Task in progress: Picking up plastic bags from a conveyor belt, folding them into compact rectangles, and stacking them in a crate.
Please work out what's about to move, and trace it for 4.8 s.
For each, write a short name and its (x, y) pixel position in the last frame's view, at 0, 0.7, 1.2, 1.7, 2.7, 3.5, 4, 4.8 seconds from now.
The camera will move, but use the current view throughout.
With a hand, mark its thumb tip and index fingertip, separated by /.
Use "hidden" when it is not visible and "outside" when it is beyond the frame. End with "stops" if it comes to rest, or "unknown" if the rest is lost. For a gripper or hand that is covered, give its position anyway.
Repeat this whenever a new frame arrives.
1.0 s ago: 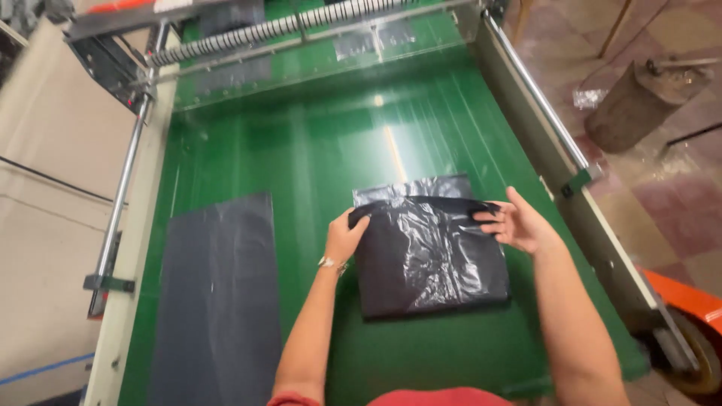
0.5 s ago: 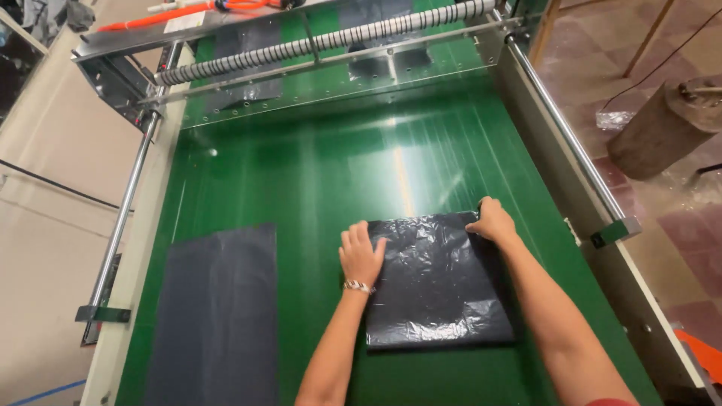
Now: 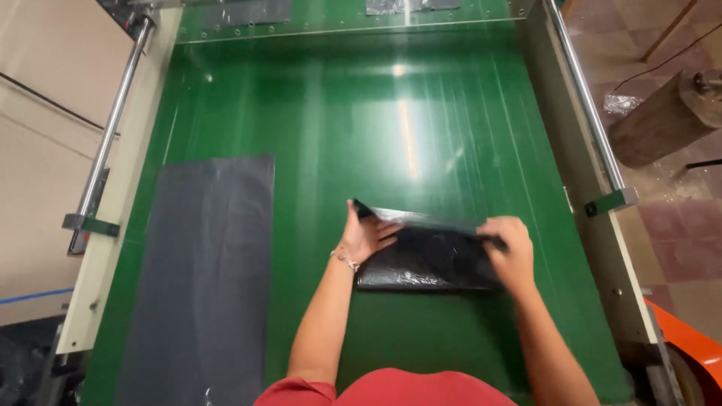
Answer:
black plastic bag: (429, 250) (425, 259) (420, 257) (438, 277) (448, 277) stops
black plastic bag: (203, 284) (203, 284) (203, 284) (203, 284) (203, 284) (123, 266) (199, 210) (143, 240)
left hand: (350, 200)/(391, 213) (417, 251)/(410, 226) (384, 295)/(377, 259) (417, 260)/(407, 287) outside/(270, 366) (121, 254)/(119, 245) (187, 166)/(180, 160) (126, 206)/(168, 212)
right hand: (485, 239)/(480, 233) (428, 259)/(430, 233) (445, 255)/(466, 224) (431, 322)/(422, 309) (317, 404)/(295, 391) (255, 256)/(259, 256) (271, 168)/(280, 149) (249, 242)/(237, 237)

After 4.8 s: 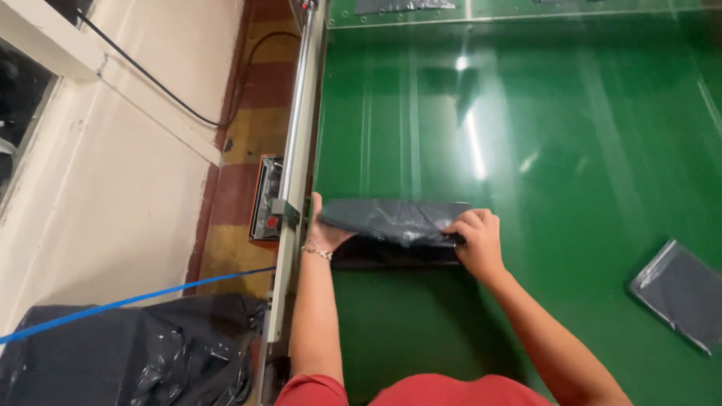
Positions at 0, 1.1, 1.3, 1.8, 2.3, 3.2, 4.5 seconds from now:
black plastic bag: (395, 231) (399, 231) (402, 252) (423, 265) (482, 273) (654, 276) outside
left hand: (313, 194)/(343, 202) (364, 265)/(355, 260) (382, 296)/(383, 283) (398, 256)/(388, 259) (471, 277)/(471, 268) (654, 262)/(630, 247) outside
right hand: (455, 239)/(447, 232) (408, 252)/(413, 215) (390, 312)/(380, 288) (442, 279)/(435, 276) (498, 295)/(491, 284) (709, 296)/outside outside

